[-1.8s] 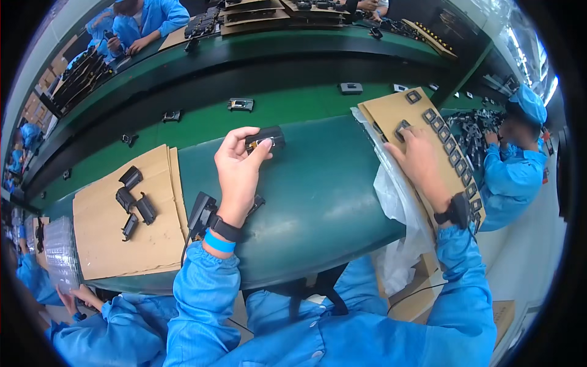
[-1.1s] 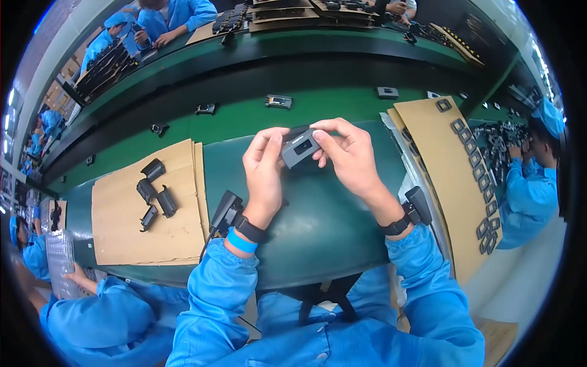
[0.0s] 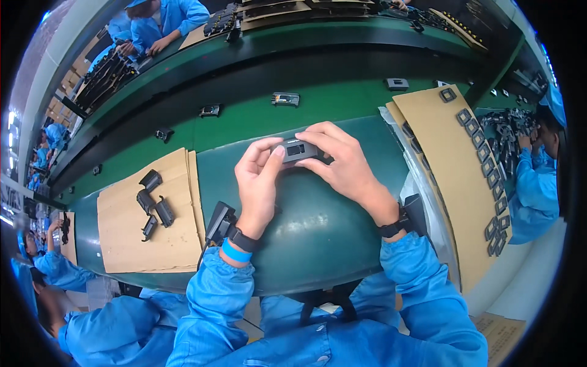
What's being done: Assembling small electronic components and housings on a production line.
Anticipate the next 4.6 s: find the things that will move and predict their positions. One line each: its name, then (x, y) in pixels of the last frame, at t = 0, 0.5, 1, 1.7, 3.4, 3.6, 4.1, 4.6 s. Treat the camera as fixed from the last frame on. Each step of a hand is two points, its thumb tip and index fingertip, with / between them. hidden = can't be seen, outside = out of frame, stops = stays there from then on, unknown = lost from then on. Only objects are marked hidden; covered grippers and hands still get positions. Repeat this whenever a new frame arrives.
black device body: (295, 147) (294, 149) (287, 144) (335, 78) (373, 81) stops
gray cover plate: (296, 150) (295, 154) (289, 149) (335, 76) (374, 79) stops
black device body: (286, 99) (286, 99) (286, 99) (286, 99) (292, 150) (290, 151) (296, 157) (299, 155)
gray cover plate: (491, 228) (491, 228) (491, 228) (491, 228) (491, 228) (491, 228) (491, 228) (479, 219)
left hand: (280, 150)/(282, 141) (282, 152)/(283, 139) (275, 149)/(277, 133) (299, 155)/(291, 130) (289, 153)/(286, 145) (287, 154)/(283, 146) (283, 160)/(275, 141) (284, 153)/(276, 137)
right hand: (303, 164)/(301, 137) (303, 166)/(301, 140) (302, 159)/(294, 136) (344, 79)/(346, 69) (307, 151)/(301, 133) (304, 153)/(298, 135) (326, 185)/(325, 163) (452, 245)/(472, 229)

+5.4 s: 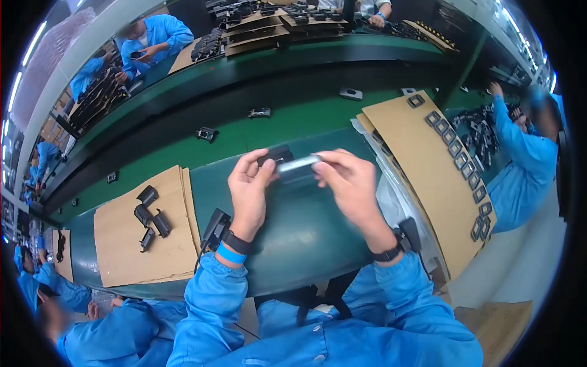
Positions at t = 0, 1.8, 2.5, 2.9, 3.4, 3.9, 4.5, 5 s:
black device body: (276, 156) (308, 104) (341, 99) stops
gray cover plate: (298, 168) (308, 102) (341, 97) stops
black device body: (260, 113) (260, 113) (275, 163) (272, 159) (272, 162) (273, 166) (268, 163) (280, 166)
gray cover plate: (477, 230) (477, 230) (477, 230) (477, 230) (477, 230) (477, 230) (451, 223) (404, 224)
left hand: (265, 162)/(266, 152) (261, 162)/(264, 153) (268, 160)/(263, 147) (272, 165)/(267, 153) (274, 168)/(269, 154) (270, 168)/(266, 156) (260, 160)/(258, 150) (278, 162)/(279, 153)
right hand: (317, 168)/(315, 159) (315, 97)/(321, 86) (274, 176)/(269, 152) (286, 162)/(282, 147) (283, 166)/(282, 153) (354, 206)/(347, 188) (433, 252)/(451, 232) (407, 235)/(411, 222)

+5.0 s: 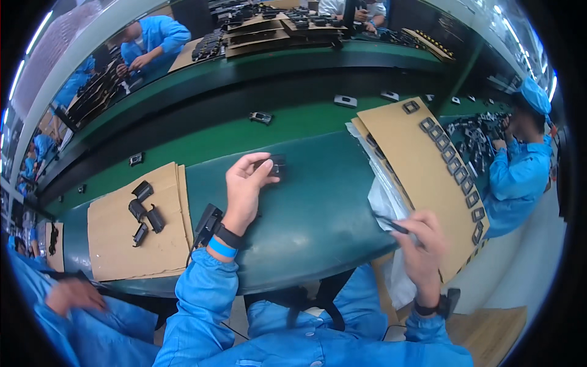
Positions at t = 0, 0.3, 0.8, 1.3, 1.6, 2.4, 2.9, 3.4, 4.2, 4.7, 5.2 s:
black device body: (271, 166) (265, 155) (271, 151) (274, 152) (270, 155) (308, 97) (332, 100) stops
gray cover plate: (392, 224) (272, 166) (274, 160) (276, 161) (272, 164) (307, 95) (333, 98) stops
black device body: (261, 117) (261, 117) (261, 117) (261, 117) (261, 117) (261, 117) (261, 157) (261, 162) (280, 160) (282, 166) (274, 165)
gray cover plate: (478, 233) (478, 233) (478, 233) (478, 233) (478, 233) (478, 233) (478, 233) (478, 233) (478, 233) (478, 233) (445, 237)
left hand: (269, 163)/(270, 155) (251, 158)/(262, 151) (271, 166)/(271, 149) (274, 169)/(274, 151) (268, 169)/(269, 152) (255, 163)/(256, 154) (249, 159)/(242, 150) (264, 164)/(261, 155) (261, 168)/(254, 156) (258, 165)/(253, 155) (253, 163)/(247, 153)
right hand: (395, 234)/(399, 221) (289, 158)/(282, 149) (291, 153)/(288, 147) (292, 155)/(290, 149) (287, 161)/(284, 143) (308, 102)/(310, 88) (271, 166)/(270, 145) (281, 166)/(274, 153) (270, 165)/(268, 153) (458, 204)/(464, 195) (428, 268)/(446, 241)

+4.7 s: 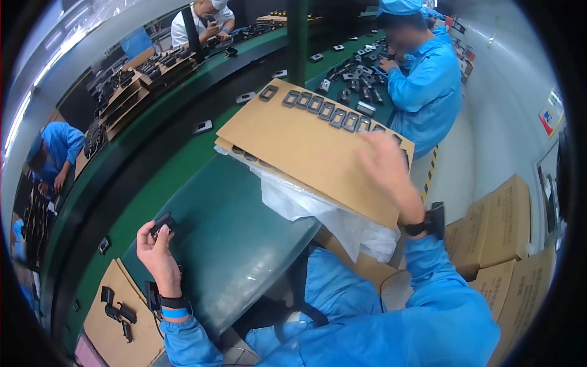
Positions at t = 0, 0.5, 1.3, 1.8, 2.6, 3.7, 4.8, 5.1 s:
black device body: (162, 226) (161, 226) (127, 231) (132, 225) (140, 220) (151, 188) (170, 166) (170, 166)
gray cover plate: (405, 159) (368, 189) (159, 223) (157, 224) (157, 221) (153, 184) (169, 164) (169, 164)
black device body: (104, 245) (104, 245) (104, 245) (104, 245) (104, 245) (104, 245) (149, 233) (151, 231)
left hand: (163, 227)/(156, 220) (160, 227)/(152, 221) (146, 226)/(151, 217) (158, 226)/(154, 217) (164, 226)/(156, 214) (154, 216)/(144, 213) (173, 221)/(164, 212) (166, 225)/(159, 217)
right hand: (361, 153)/(364, 140) (369, 226)/(371, 193) (171, 208)/(165, 201) (172, 211)/(165, 203) (175, 209)/(171, 200) (166, 172)/(162, 166) (180, 227)/(165, 213) (179, 219)/(167, 208)

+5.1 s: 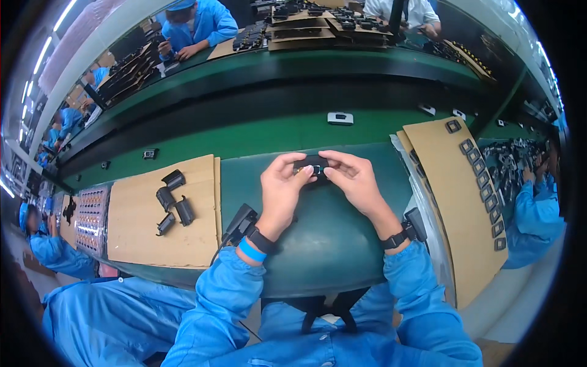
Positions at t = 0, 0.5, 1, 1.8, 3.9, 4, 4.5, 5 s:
black device body: (312, 168) (319, 163) (307, 166) (311, 166) (296, 160) (297, 158) (304, 165) (313, 164)
gray cover plate: (467, 146) (467, 146) (467, 146) (431, 160) (302, 160) (302, 159) (306, 170) (313, 167)
gray cover plate: (474, 156) (474, 156) (474, 156) (458, 169) stops
left hand: (310, 168)/(307, 155) (312, 168)/(308, 154) (303, 170)/(295, 156) (319, 167)/(309, 155) (307, 168)/(299, 158) (298, 168)/(290, 159) (290, 167)/(286, 157) (297, 160)/(307, 154)
right hand: (326, 171)/(321, 153) (325, 170)/(322, 155) (382, 156)/(378, 146) (427, 174)/(429, 163) (331, 168)/(330, 160) (316, 170)/(315, 160) (318, 173)/(311, 159) (325, 165)/(317, 155)

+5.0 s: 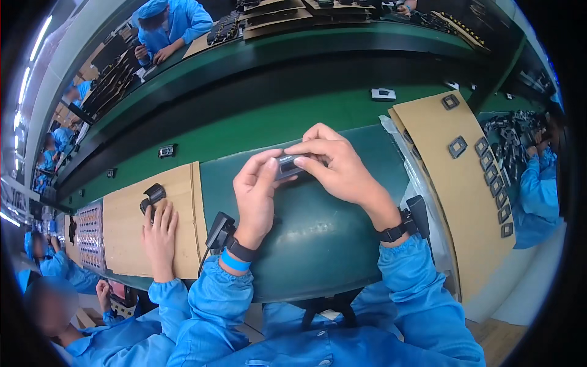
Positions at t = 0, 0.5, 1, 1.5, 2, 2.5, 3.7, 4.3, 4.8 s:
black device body: (288, 162) (284, 152) (292, 152) (305, 107) (326, 103) stops
gray cover plate: (289, 166) (285, 158) (292, 157) (303, 105) (325, 101) stops
black device body: (274, 223) (274, 223) (274, 223) (274, 223) (280, 216) (287, 179) (290, 154) (290, 148) (286, 148)
left hand: (272, 159)/(284, 150) (273, 158)/(274, 143) (285, 156)/(283, 141) (284, 148)/(274, 135) (263, 146)/(259, 136) (254, 140)/(256, 137) (275, 141)/(286, 141) (282, 149)/(285, 132) (281, 147)/(285, 131)
right hand: (303, 161)/(294, 151) (306, 166)/(295, 144) (308, 151)/(301, 134) (314, 103)/(314, 93) (288, 229)/(272, 200) (286, 191)/(282, 168) (298, 156)/(291, 131) (303, 148)/(297, 119) (295, 153)/(294, 122)

